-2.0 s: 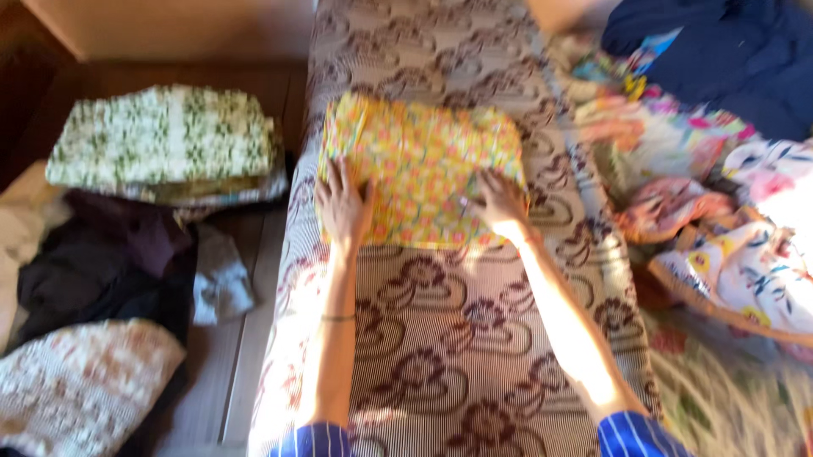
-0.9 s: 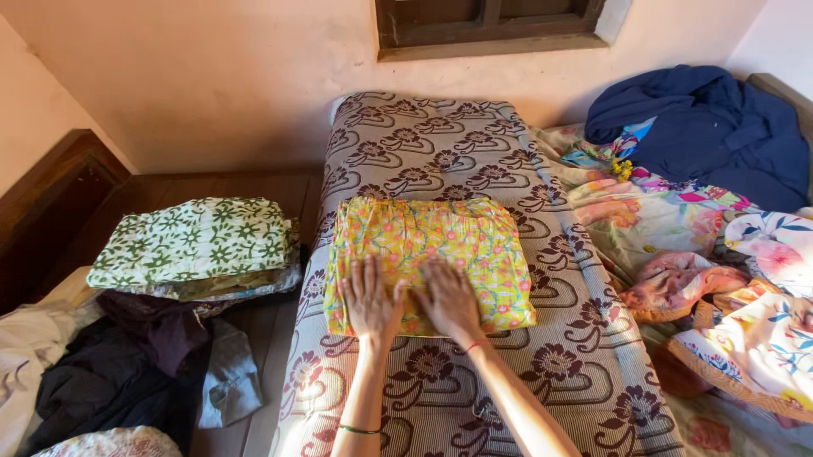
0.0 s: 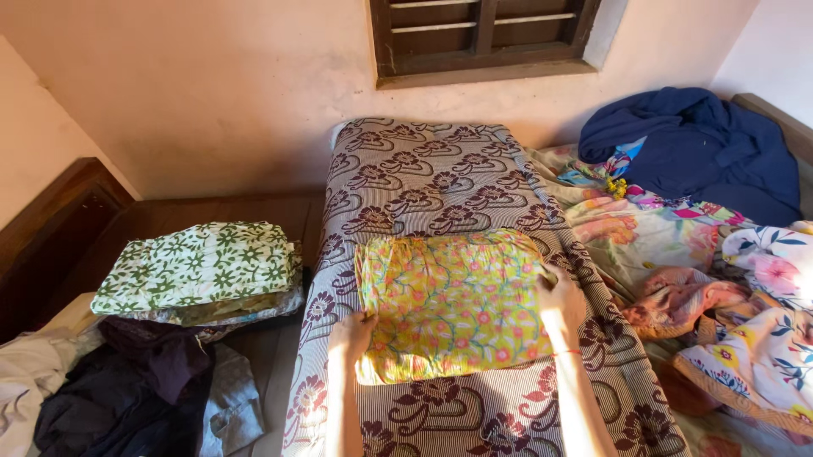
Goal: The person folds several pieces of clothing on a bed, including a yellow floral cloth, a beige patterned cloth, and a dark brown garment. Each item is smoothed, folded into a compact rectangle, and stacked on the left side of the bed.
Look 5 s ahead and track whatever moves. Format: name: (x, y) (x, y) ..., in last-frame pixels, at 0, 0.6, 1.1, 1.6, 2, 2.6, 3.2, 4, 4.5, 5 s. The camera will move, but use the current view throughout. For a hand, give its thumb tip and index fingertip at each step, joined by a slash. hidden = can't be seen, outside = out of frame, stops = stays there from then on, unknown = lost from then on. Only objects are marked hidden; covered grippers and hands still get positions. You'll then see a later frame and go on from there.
left hand: (376, 313)/(368, 316) (368, 256)/(364, 261) (410, 272)/(409, 244) (393, 263)/(370, 243) (381, 263)/(360, 246) (421, 290)/(401, 265) (412, 294)/(384, 268) (413, 299)/(387, 276) (356, 354)/(347, 349) (351, 354)/(348, 354)
right hand: (535, 279)/(544, 268) (514, 226)/(522, 223) (434, 269)/(422, 248) (459, 253)/(476, 231) (513, 239)/(536, 226) (417, 308)/(410, 278) (493, 280)/(523, 260) (412, 295)/(422, 267) (455, 283)/(477, 256) (455, 284)/(476, 257)

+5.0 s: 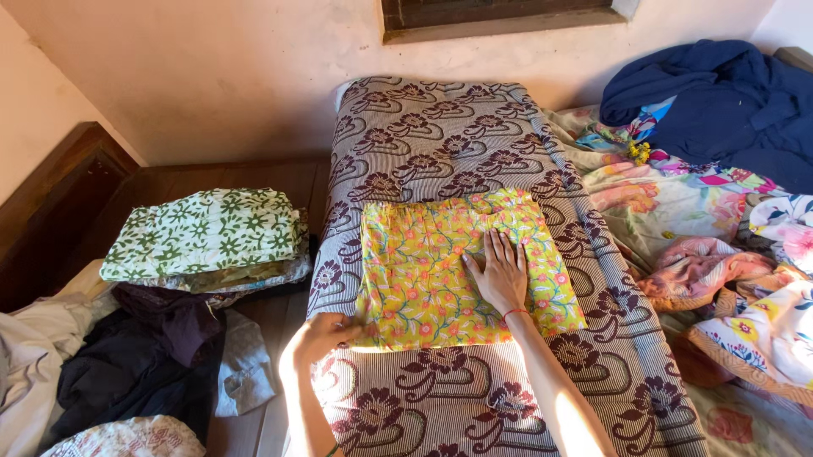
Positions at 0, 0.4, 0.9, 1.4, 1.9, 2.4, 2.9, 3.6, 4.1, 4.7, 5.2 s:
yellow floral cloth: (465, 270) (475, 273) (465, 264) (466, 270) (459, 272) (459, 272) (459, 272) (462, 276) (461, 182) (466, 287) (463, 310)
left hand: (362, 328)/(359, 329) (380, 295)/(369, 291) (356, 295)/(346, 306) (405, 249)/(379, 232) (399, 260)/(366, 238) (424, 263)/(409, 245) (431, 279)/(404, 250) (409, 276)/(396, 290) (387, 212)/(370, 217) (372, 252)/(379, 233) (393, 277)/(413, 260)
right hand: (468, 259)/(490, 233) (390, 220)/(401, 211) (357, 194)/(363, 192) (386, 228)/(378, 211) (478, 220)/(495, 197) (476, 259)/(474, 242) (478, 264)/(495, 238) (523, 260)/(532, 268) (536, 155)/(535, 142) (456, 365)/(450, 345) (551, 280)/(511, 268)

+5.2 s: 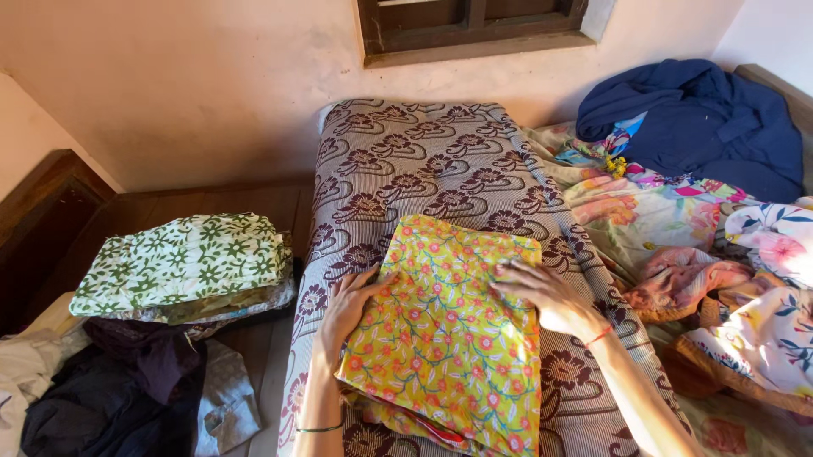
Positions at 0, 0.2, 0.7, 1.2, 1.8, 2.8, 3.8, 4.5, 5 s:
yellow floral cloth: (445, 330) (448, 331) (455, 279) (462, 261) (467, 263) (456, 265) (468, 265) (470, 275) (467, 275)
left hand: (373, 299)/(393, 281) (383, 303)/(407, 294) (392, 296)/(393, 279) (386, 276)/(381, 282) (406, 261)/(396, 262) (528, 226)/(515, 228) (422, 249)/(397, 228) (412, 282)/(377, 260) (447, 275)/(417, 252)
right hand: (530, 295)/(490, 286) (540, 323)/(487, 304) (527, 291)/(517, 287) (539, 279)/(536, 296) (521, 245)/(526, 252) (534, 315)/(542, 312) (531, 262)/(528, 267) (535, 248)/(547, 237) (457, 265)/(465, 239)

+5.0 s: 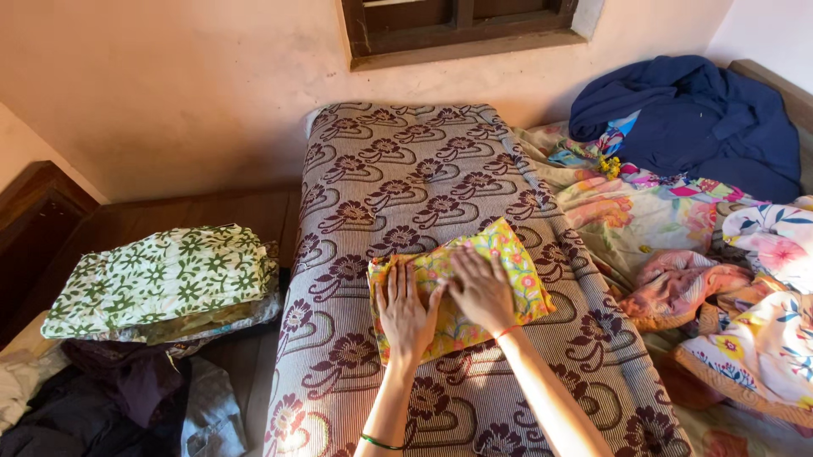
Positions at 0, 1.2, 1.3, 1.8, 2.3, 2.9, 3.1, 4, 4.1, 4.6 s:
yellow floral cloth: (457, 292) (452, 307) (422, 303) (168, 259) (144, 248) (144, 265) stops
beige patterned cloth: hidden outside outside outside outside outside outside outside (84, 374) (417, 305)
left hand: (438, 289)/(407, 266) (395, 328)/(386, 328) (362, 326)/(348, 320) (61, 285)/(48, 282) (94, 275)/(43, 268) (164, 422)/(137, 415) (158, 435)/(103, 424) outside outside (372, 331)/(349, 305)
right hand: (448, 278)/(457, 250) (508, 278)/(497, 277) (486, 275)/(478, 275) (238, 253)/(244, 233) (207, 245)/(233, 247) (229, 326)/(234, 318) (230, 337)/(239, 334) (251, 340)/(241, 326) (285, 339)/(277, 303) (454, 261)/(463, 249)

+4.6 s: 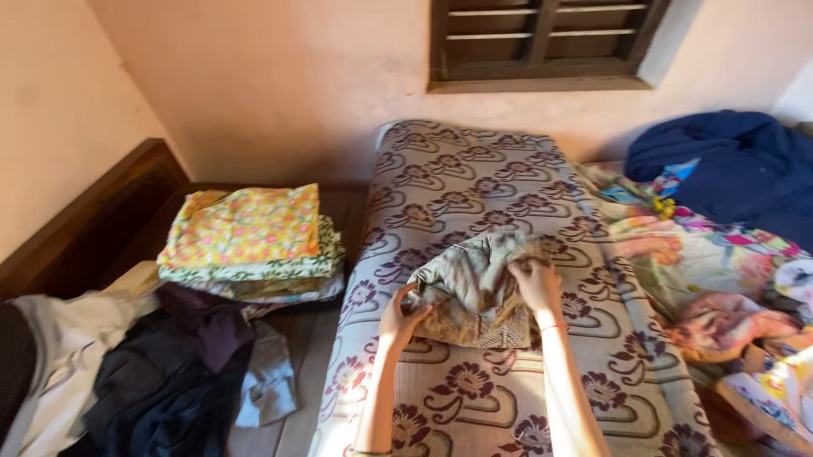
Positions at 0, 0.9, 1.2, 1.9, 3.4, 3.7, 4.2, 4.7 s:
beige patterned cloth: (475, 291) (507, 325) (507, 320) (445, 271) (462, 274) (458, 282) (451, 280) (485, 299)
left hand: (431, 307)/(413, 282) (509, 344)/(514, 330) (457, 313)/(446, 291) (375, 289)/(380, 275) (349, 284)/(334, 268) (450, 321)/(427, 276) (471, 337)/(459, 276) (462, 328)/(461, 335)
right hand: (512, 258)/(520, 252) (538, 290)/(540, 288) (516, 289)/(512, 279) (558, 252)/(553, 233) (607, 253)/(639, 247) (550, 252)/(522, 221) (556, 255)/(537, 245) (620, 398)/(615, 385)

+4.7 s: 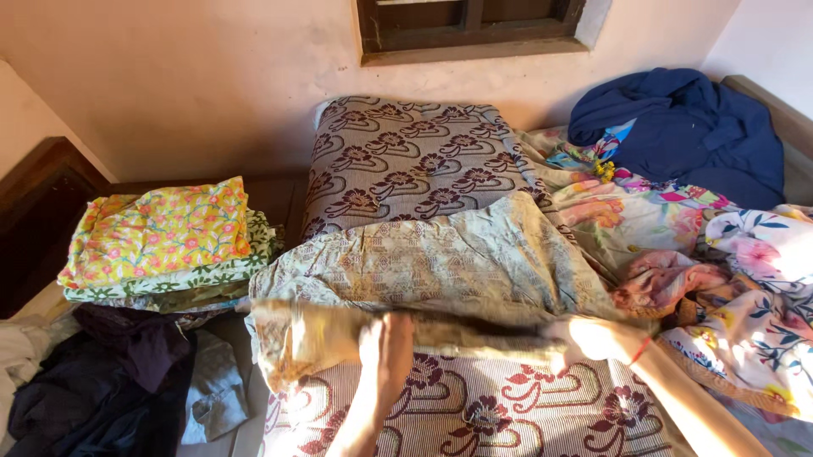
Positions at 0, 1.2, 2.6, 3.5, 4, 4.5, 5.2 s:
beige patterned cloth: (426, 286) (446, 308) (410, 304) (438, 312) (414, 306) (415, 234) (435, 249)
left hand: (405, 318)/(405, 325) (339, 305)/(332, 288) (475, 330)/(456, 324) (414, 281)/(373, 270) (410, 273)/(391, 291) (458, 189)/(460, 172) (472, 246)/(466, 214)
right hand: (561, 366)/(557, 353) (466, 295)/(463, 268) (532, 271)/(548, 260) (548, 276)/(592, 247) (534, 284)/(536, 286) (473, 216)/(492, 196) (463, 265)/(464, 264)

